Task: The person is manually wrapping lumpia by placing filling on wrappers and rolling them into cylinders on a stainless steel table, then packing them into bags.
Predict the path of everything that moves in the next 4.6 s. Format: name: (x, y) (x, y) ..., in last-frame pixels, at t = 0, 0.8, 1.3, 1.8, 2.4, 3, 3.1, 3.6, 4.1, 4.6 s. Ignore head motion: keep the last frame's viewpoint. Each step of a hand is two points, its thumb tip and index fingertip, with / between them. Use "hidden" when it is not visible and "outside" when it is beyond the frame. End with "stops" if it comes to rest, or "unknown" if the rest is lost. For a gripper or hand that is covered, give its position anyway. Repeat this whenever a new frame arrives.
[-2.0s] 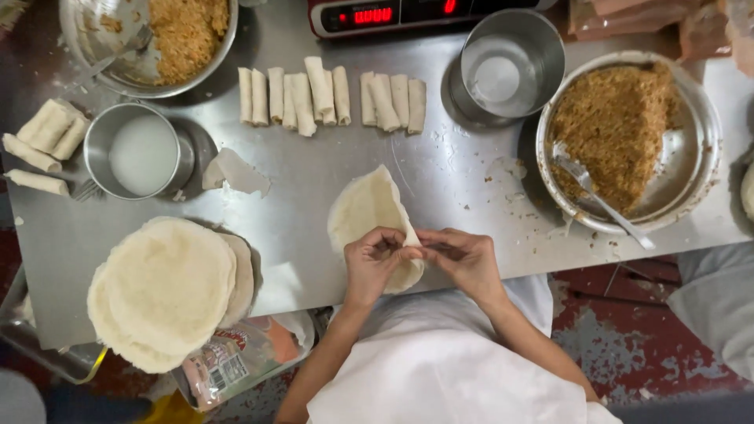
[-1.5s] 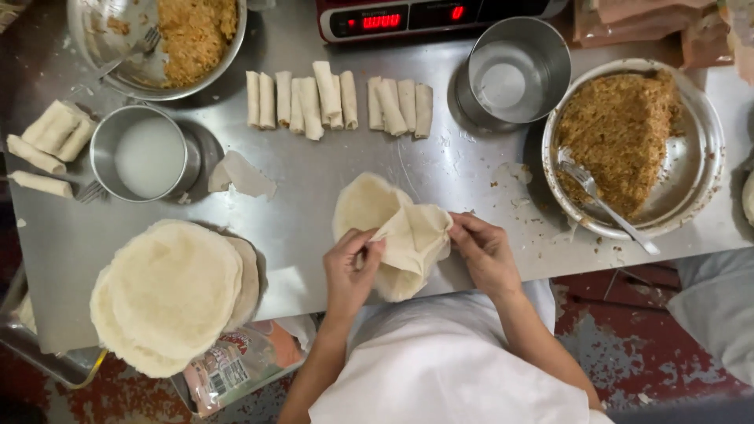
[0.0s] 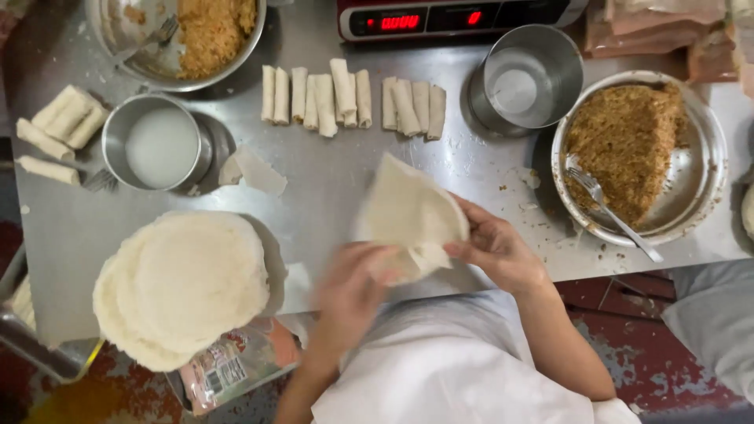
thin wrapper rolled into a lumpia: hidden (422, 237) (439, 229) (516, 225) (419, 207) (437, 217) stops
metal fork: (613, 213) (613, 213) (613, 213) (613, 213) (613, 213) (613, 213) (613, 213) (613, 213) (610, 209) (587, 211)
left hand: (391, 278)/(372, 253) (406, 231)/(393, 212) (387, 215)/(386, 217) (179, 247)/(156, 258) (472, 270)/(471, 241) (450, 261)/(438, 216) (453, 261)/(439, 214) (444, 258)/(427, 206) (443, 257)/(427, 206) (427, 243)/(408, 202)
right hand: (442, 246)/(443, 198) (439, 241)/(435, 228) (460, 208)/(456, 210) (529, 206)/(523, 205) (499, 125)/(513, 96) (455, 215)/(470, 178) (451, 214)/(467, 176) (620, 236)/(635, 228) (609, 255)/(607, 219) (600, 230)/(580, 211)

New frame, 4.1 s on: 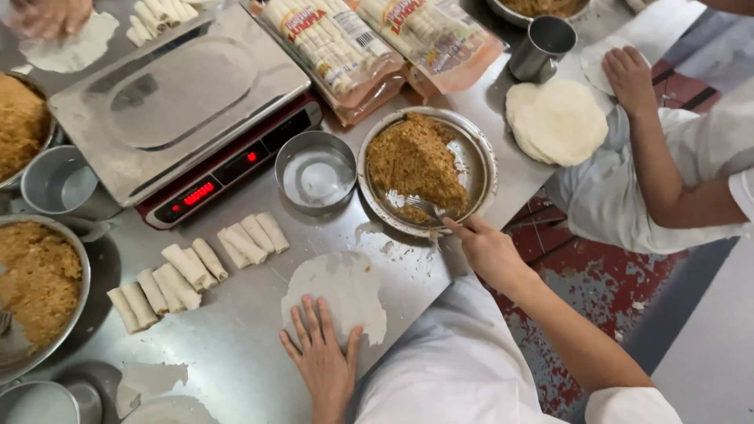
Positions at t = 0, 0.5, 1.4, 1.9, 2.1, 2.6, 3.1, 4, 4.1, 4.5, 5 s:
thin wrapper rolled into a lumpia: (336, 299) (336, 299) (336, 299) (336, 299) (336, 299) (336, 299) (336, 299) (333, 287) (335, 289) (348, 321) (353, 321)
metal fork: (443, 216) (417, 235) (457, 224) (416, 254) (371, 301) (402, 272) (433, 228) stops
left hand: (361, 332)/(320, 302) (336, 332)/(302, 310) (324, 343)/(303, 324) (327, 341)/(303, 325) (326, 341)/(303, 324) (348, 344)/(323, 332) (373, 328)/(369, 329) (329, 294)/(329, 294) (330, 302)/(329, 299) (327, 357)/(335, 344) (357, 346)/(358, 331)
right hand: (471, 244)/(450, 222) (437, 241)/(420, 234) (492, 226)/(472, 226) (443, 258)/(429, 250) (397, 299)/(384, 296) (432, 276)/(420, 277) (421, 260)/(409, 254) (347, 300)/(346, 291) (345, 293)/(345, 288) (375, 320)/(374, 319) (381, 315)/(377, 314)

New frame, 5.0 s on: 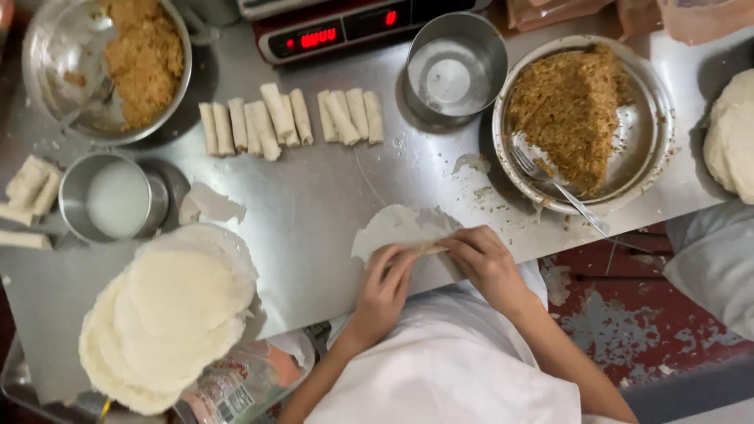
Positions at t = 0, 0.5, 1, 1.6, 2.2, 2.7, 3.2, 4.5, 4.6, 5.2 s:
thin wrapper rolled into a lumpia: (410, 238) (406, 237) (421, 231) (413, 230) (413, 227) (411, 214) (409, 208) (320, 181) stops
thin wrapper rolled into a lumpia: hidden hidden hidden hidden hidden hidden hidden (206, 266) (206, 268) (386, 231)
left hand: (406, 263)/(415, 251) (388, 267)/(394, 253) (432, 270)/(438, 247) (414, 262)/(414, 241) (409, 246)/(406, 231) (406, 217)/(407, 188) (401, 216)/(403, 201) (221, 276)/(219, 265) (220, 271)/(222, 258) (339, 243)/(334, 224)
right hand: (445, 248)/(440, 244) (414, 257)/(404, 250) (454, 246)/(450, 243) (420, 251)/(415, 246) (426, 234)/(423, 233) (422, 221)/(417, 208) (424, 207)/(418, 199) (422, 207)/(415, 192) (421, 208)/(414, 194) (439, 224)/(426, 214)

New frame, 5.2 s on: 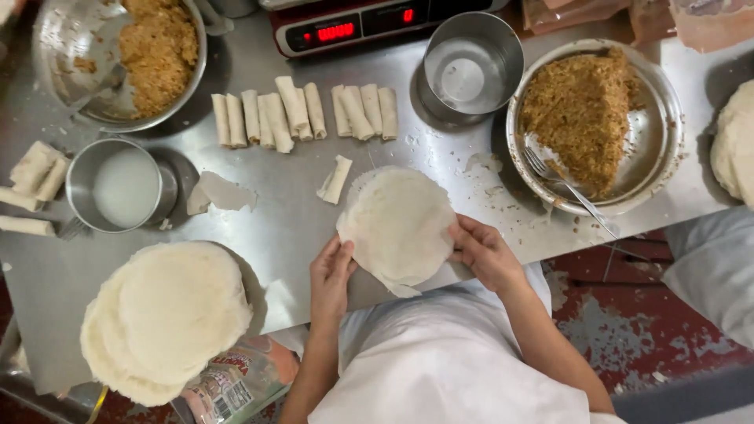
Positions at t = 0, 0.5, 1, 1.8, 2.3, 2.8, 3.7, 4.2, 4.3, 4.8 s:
thin wrapper rolled into a lumpia: (336, 179) (336, 179) (336, 179) (336, 179) (336, 179) (336, 179) (336, 179) (335, 182) (330, 187) (321, 189)
thin wrapper rolled into a lumpia: (398, 228) (404, 205) (404, 210) (426, 250) (468, 239) (432, 232) stops
thin translucent round wrapper: hidden hidden hidden (391, 226) (273, 264) (240, 254) stops
metal fork: (570, 191) (570, 191) (570, 191) (570, 191) (570, 191) (570, 191) (570, 191) (570, 191) (581, 189) (601, 198)
left hand: (351, 239)/(345, 220) (416, 253)/(420, 239) (433, 247)/(414, 211) (405, 236)/(413, 224) (212, 275)/(215, 258) (431, 276)/(434, 256) (412, 252)/(391, 212) (337, 191)/(322, 181) (328, 193)/(319, 190) (318, 201)/(306, 187)
right hand: (451, 223)/(437, 213) (454, 230)/(450, 201) (440, 250)/(436, 242) (429, 236)/(432, 227) (513, 206)/(504, 212) (449, 130)/(451, 111) (407, 217)/(412, 178) (569, 212)/(593, 201) (570, 213)/(582, 199) (607, 214)/(596, 196)

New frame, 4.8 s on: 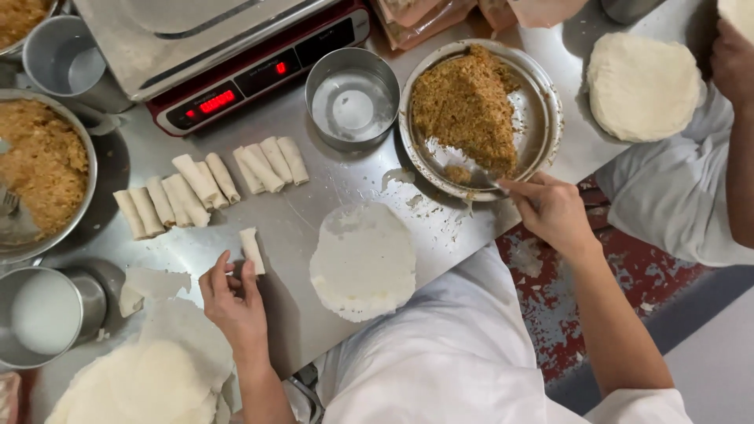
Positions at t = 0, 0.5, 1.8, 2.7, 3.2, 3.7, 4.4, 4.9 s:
thin wrapper rolled into a lumpia: (363, 260) (363, 260) (363, 260) (357, 245) (358, 241) (369, 237) (355, 242) (356, 234)
metal fork: (495, 184) (396, 278) (475, 163) (478, 173) stops
left hand: (246, 263)/(230, 253) (339, 297)/(328, 280) (380, 307)/(379, 311) (347, 259)/(346, 257) (342, 276)/(349, 263) (389, 276)/(385, 253) (358, 268)/(361, 241) (362, 252)/(359, 247)
right hand: (515, 191)/(500, 178) (432, 274)/(413, 273) (513, 182)/(494, 165) (361, 268)/(364, 262) (359, 269)/(352, 270) (399, 253)/(396, 251) (370, 264)/(368, 260) (368, 253)/(370, 241)

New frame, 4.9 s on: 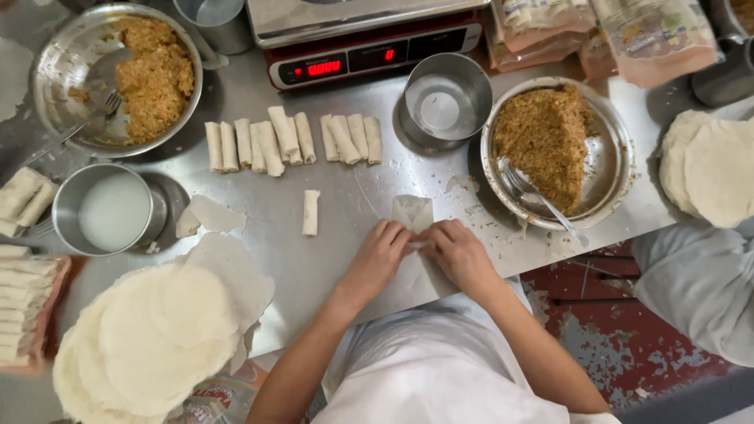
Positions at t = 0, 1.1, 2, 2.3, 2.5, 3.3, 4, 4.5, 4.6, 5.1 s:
thin wrapper rolled into a lumpia: (311, 212) (311, 212) (311, 212) (311, 212) (311, 212) (311, 212) (383, 224) (390, 214) (388, 219) (393, 223)
thin wrapper rolled into a lumpia: (413, 228) (419, 236) (293, 202) (288, 201) (285, 200) (274, 196) (366, 229) (371, 222) (366, 222) (365, 224)
finished lumpia roll: (344, 139) (344, 139) (344, 139) (341, 134) (360, 162) (403, 223) (394, 222) (400, 216) (398, 218) (408, 222)
left hand: (416, 246)/(414, 241) (413, 238)/(411, 229) (296, 192)/(287, 189) (350, 143)/(330, 128) (359, 162)/(348, 147) (284, 196)/(273, 188) (379, 227)/(373, 212) (389, 221)/(378, 205) (387, 220)/(376, 204) (387, 221)/(373, 209)
right hand: (419, 249)/(424, 239) (429, 236)/(426, 229) (430, 225)/(428, 210) (430, 226)/(427, 211) (423, 217)/(418, 205) (406, 227)/(395, 207) (391, 237)/(397, 205) (400, 237)/(405, 205) (402, 238)/(405, 207) (413, 233)/(416, 207)

